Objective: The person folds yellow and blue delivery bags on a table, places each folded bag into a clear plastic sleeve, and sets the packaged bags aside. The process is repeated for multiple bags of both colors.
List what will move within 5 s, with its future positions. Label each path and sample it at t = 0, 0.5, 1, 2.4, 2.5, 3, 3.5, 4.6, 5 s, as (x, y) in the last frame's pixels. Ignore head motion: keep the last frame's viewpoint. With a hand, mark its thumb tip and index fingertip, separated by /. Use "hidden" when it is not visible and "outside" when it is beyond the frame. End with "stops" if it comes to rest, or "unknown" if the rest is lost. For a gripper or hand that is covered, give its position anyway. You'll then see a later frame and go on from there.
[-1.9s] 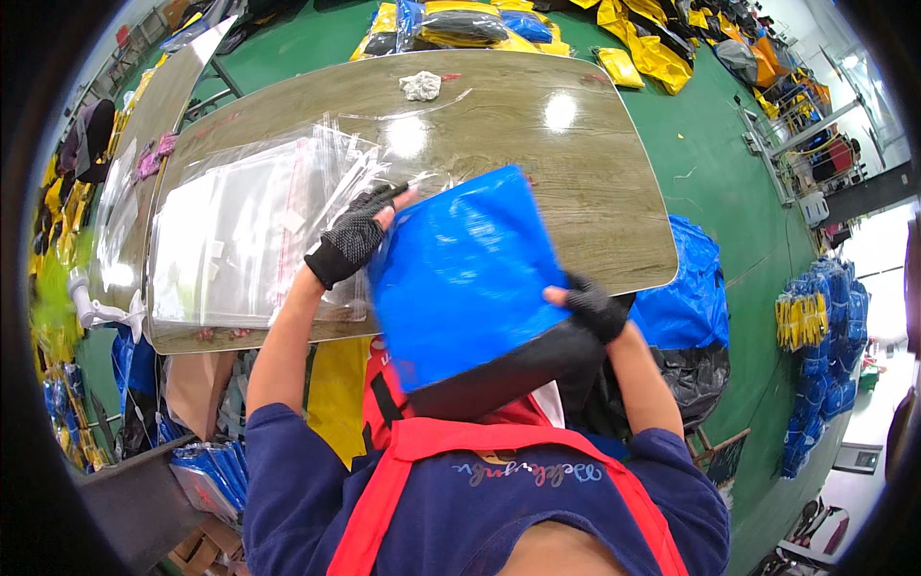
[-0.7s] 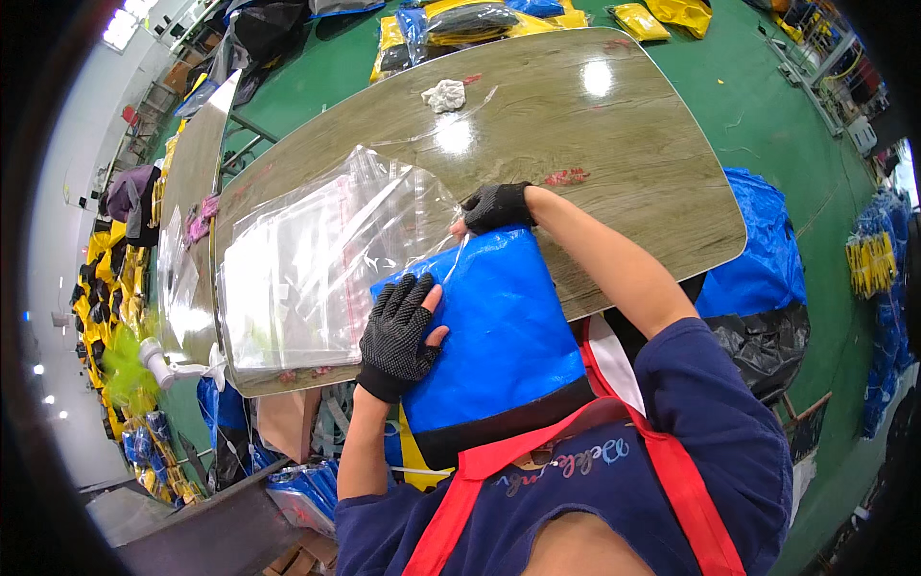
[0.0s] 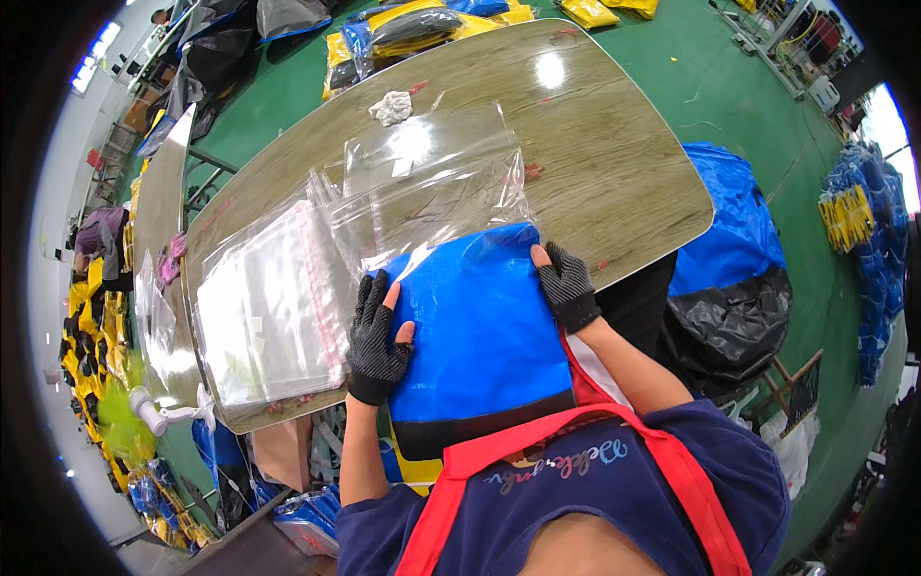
blue and black delivery bag (first): (475, 338) (471, 338) (531, 327) (531, 196) (549, 210) (536, 186) (548, 83) (498, 129) (480, 161)
clear plastic sleeve (first): (429, 194) (467, 202) (516, 229) (487, 176) (518, 195) (491, 171) (504, 65) (496, 143) (484, 188)
left hand: (410, 322)/(395, 281) (387, 304)/(400, 288) (483, 408)/(469, 357) (545, 329)/(538, 318) (559, 358)/(554, 348) (642, 271)/(686, 215) (611, 320)/(607, 297) (287, 142)/(304, 128) (338, 160)/(352, 129)
right hand: (531, 248)/(538, 263) (559, 316)/(557, 315) (609, 366)/(593, 321) (644, 279)/(654, 214) (637, 267)/(658, 215) (618, 258)/(629, 225) (677, 163)/(670, 141) (666, 90)/(657, 86) (556, 142)/(596, 101)

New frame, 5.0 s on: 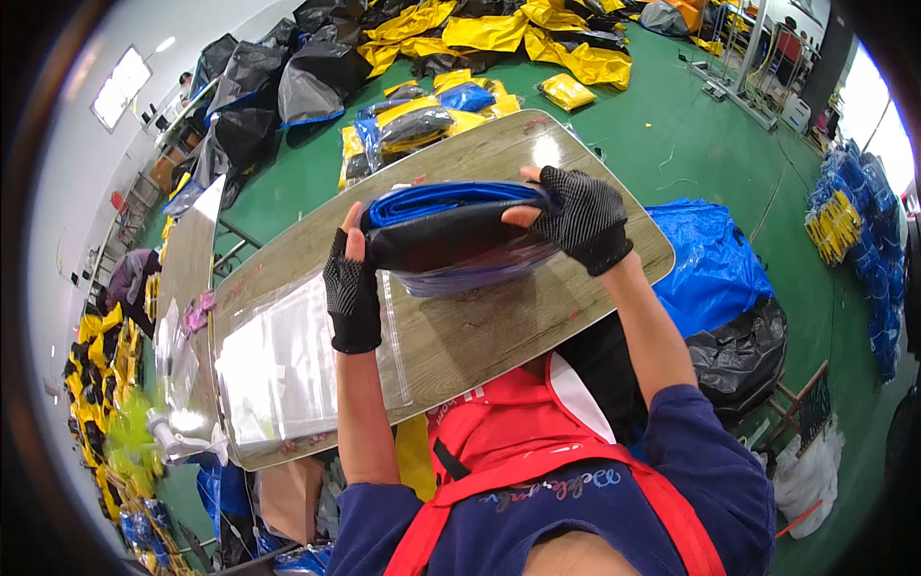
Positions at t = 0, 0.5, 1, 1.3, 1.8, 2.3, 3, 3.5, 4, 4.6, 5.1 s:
blue and black delivery bag (first): (453, 233) (445, 241) (464, 222) (494, 232) (502, 233) (497, 223) (492, 357) (501, 355) (489, 344) (501, 358) (391, 316)
clear plastic sleeve (first): (458, 252) (448, 253) (463, 234) (486, 245) (497, 241) (498, 218) (487, 335) (495, 335) (483, 321) (502, 355) (390, 308)
blue and black delivery bag (second): (715, 300) (715, 300) (715, 300) (715, 300) (715, 300) (715, 300) (715, 300) (715, 300) (715, 300) (715, 300) (687, 307)
left hand: (358, 232)/(367, 212) (358, 249)/(361, 251) (379, 209)/(373, 218) (387, 212)/(384, 219) (434, 240)/(406, 184) (313, 187)/(348, 156) (395, 246)/(414, 247) (409, 247)/(424, 249) (392, 260)/(397, 254) (444, 285)/(456, 263) (347, 256)/(352, 263)
right hand: (503, 214)/(534, 180) (500, 219)/(528, 199) (519, 210)/(552, 158) (407, 211)/(415, 180) (579, 213)/(625, 142) (633, 135)/(606, 143) (497, 203)/(497, 205) (454, 192)/(460, 188) (503, 197)/(502, 209) (504, 303)/(491, 286) (612, 338)/(628, 327)

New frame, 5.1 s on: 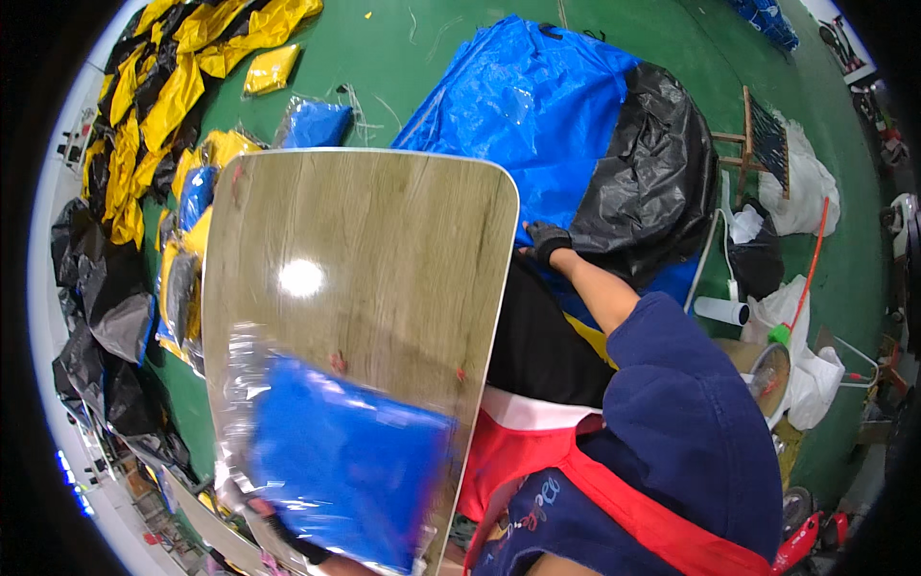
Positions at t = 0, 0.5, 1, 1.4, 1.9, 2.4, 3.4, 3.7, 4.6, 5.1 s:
blue and black delivery bag (second): (568, 151) (571, 137) (440, 342) (433, 301) (420, 312) (363, 405) (362, 362) (407, 419) (424, 404) (427, 389)
left hand: (272, 473)/(280, 457) (254, 421)/(281, 389) (247, 435)/(233, 408) (269, 377)/(244, 357) (194, 401)/(174, 391) (281, 513)/(267, 517) (323, 341)/(287, 321) (348, 523)/(330, 516) (306, 491)/(262, 475) (425, 469)/(373, 459)
right hand: (523, 251)/(528, 224) (503, 145)/(486, 118) (507, 534)/(505, 510) (644, 139)/(652, 118) (624, 111)/(623, 105) (396, 183)/(375, 148) (512, 325)/(459, 303) (508, 292)/(476, 306) (445, 245)/(382, 196) (415, 246)/(369, 200)

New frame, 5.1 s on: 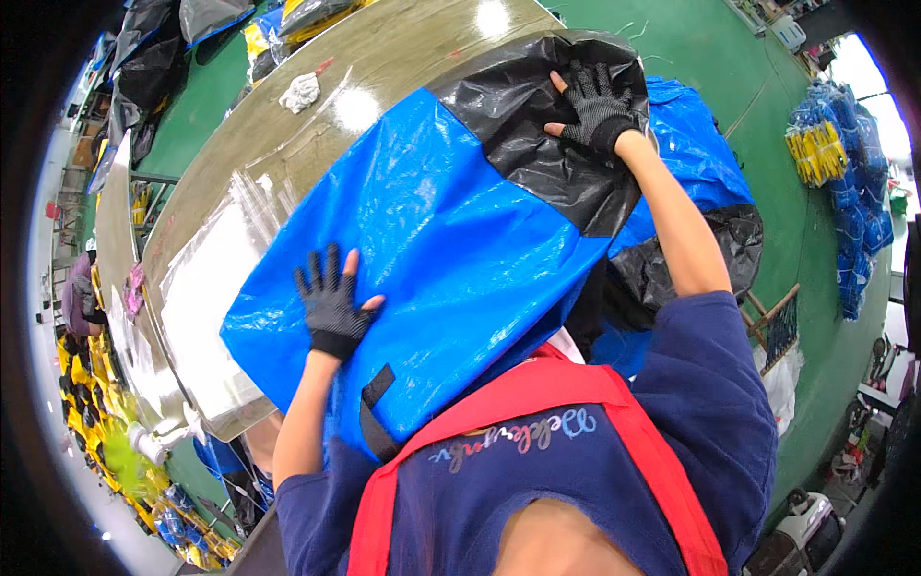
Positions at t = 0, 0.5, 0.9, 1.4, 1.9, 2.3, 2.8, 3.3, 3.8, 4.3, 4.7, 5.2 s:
blue and black delivery bag (second): (439, 238) (441, 235) (409, 229) (423, 217) (450, 195) (440, 192) (425, 206) (361, 245) (355, 259) (369, 253) (431, 213) (464, 217)
left hand: (381, 297)/(348, 248) (470, 266)/(470, 207) (260, 324)/(305, 303) (272, 317)/(243, 316) (477, 224)/(456, 175) (534, 156)/(512, 113) (529, 158)/(512, 118) (461, 251)/(453, 189) (399, 222)/(366, 184) (238, 340)/(256, 332) (358, 150)/(352, 119) (534, 173)/(527, 127)
right hand: (554, 125)/(556, 74) (532, 282)/(517, 264) (463, 140)/(479, 130) (450, 150)/(464, 132) (560, 121)/(582, 114) (605, 107)/(633, 86) (551, 145)/(570, 112) (467, 277)/(442, 243) (375, 236)/(373, 181) (354, 263)/(342, 219) (375, 255)/(359, 216) (469, 323)/(456, 295)

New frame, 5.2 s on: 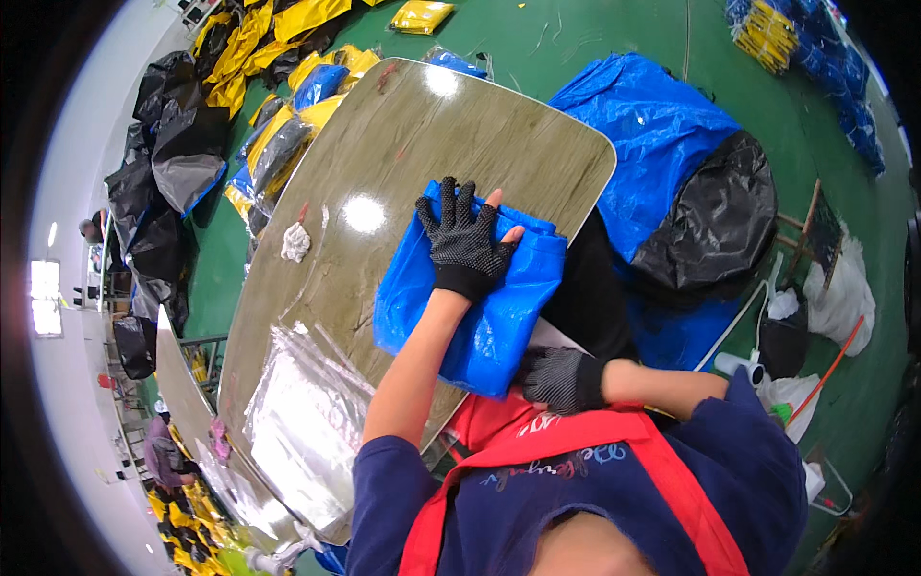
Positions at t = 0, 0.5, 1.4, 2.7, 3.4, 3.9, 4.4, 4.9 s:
blue and black delivery bag (second): (472, 295) (479, 310) (468, 198) (476, 319) (443, 411) (454, 386) (449, 397) (443, 401)
clear plastic sleeve (second): (309, 425) (309, 425) (306, 430) (322, 436) (317, 423) (326, 324) (346, 315) (334, 313)
left hand: (516, 230)/(492, 190) (435, 249)/(431, 218) (339, 325)/(310, 330) (388, 393)/(374, 371) (401, 407)/(369, 379) (397, 406)/(362, 394) (370, 416)/(369, 399) (367, 423)/(372, 396)
right hand: (512, 383)/(493, 363) (549, 298)/(522, 279) (520, 202)/(515, 192) (508, 272)/(490, 252) (354, 324)/(380, 312) (426, 315)/(434, 303) (453, 298)/(454, 292) (462, 311)/(461, 309)

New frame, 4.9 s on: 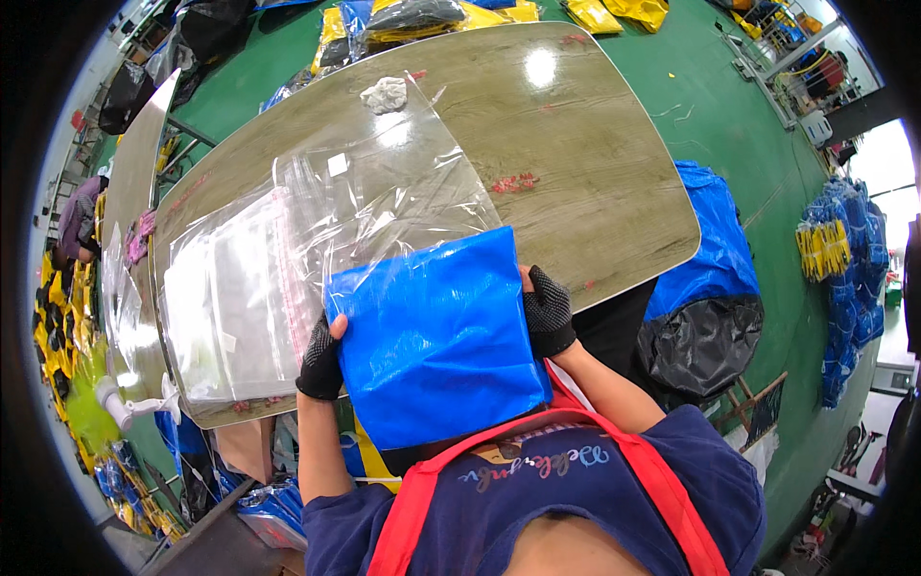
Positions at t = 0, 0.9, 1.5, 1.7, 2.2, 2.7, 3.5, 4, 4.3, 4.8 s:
blue and black delivery bag (second): (439, 346) (451, 340) (468, 323) (468, 324) (471, 323) (462, 325) (469, 342) (485, 326) (500, 320) (497, 339)
clear plastic sleeve (second): (386, 187) (421, 182) (415, 169) (416, 170) (411, 174) (418, 179) (468, 218) (462, 234) (481, 232) (491, 280)
left hand: (346, 321)/(353, 294) (368, 326)/(373, 308) (459, 234)/(452, 233) (458, 239)/(452, 236) (452, 250)/(451, 241) (458, 285)/(459, 274) (419, 398)/(394, 349) (456, 345)/(427, 287) (443, 324)/(430, 296) (463, 435)/(446, 376)
right hand: (519, 275)/(510, 272) (549, 271)/(539, 267) (514, 218)/(508, 211) (514, 209)/(507, 208) (514, 213)/(515, 208) (527, 264)/(528, 266) (547, 391)/(549, 327) (560, 334)/(572, 312) (565, 301)/(575, 265) (560, 424)/(562, 364)

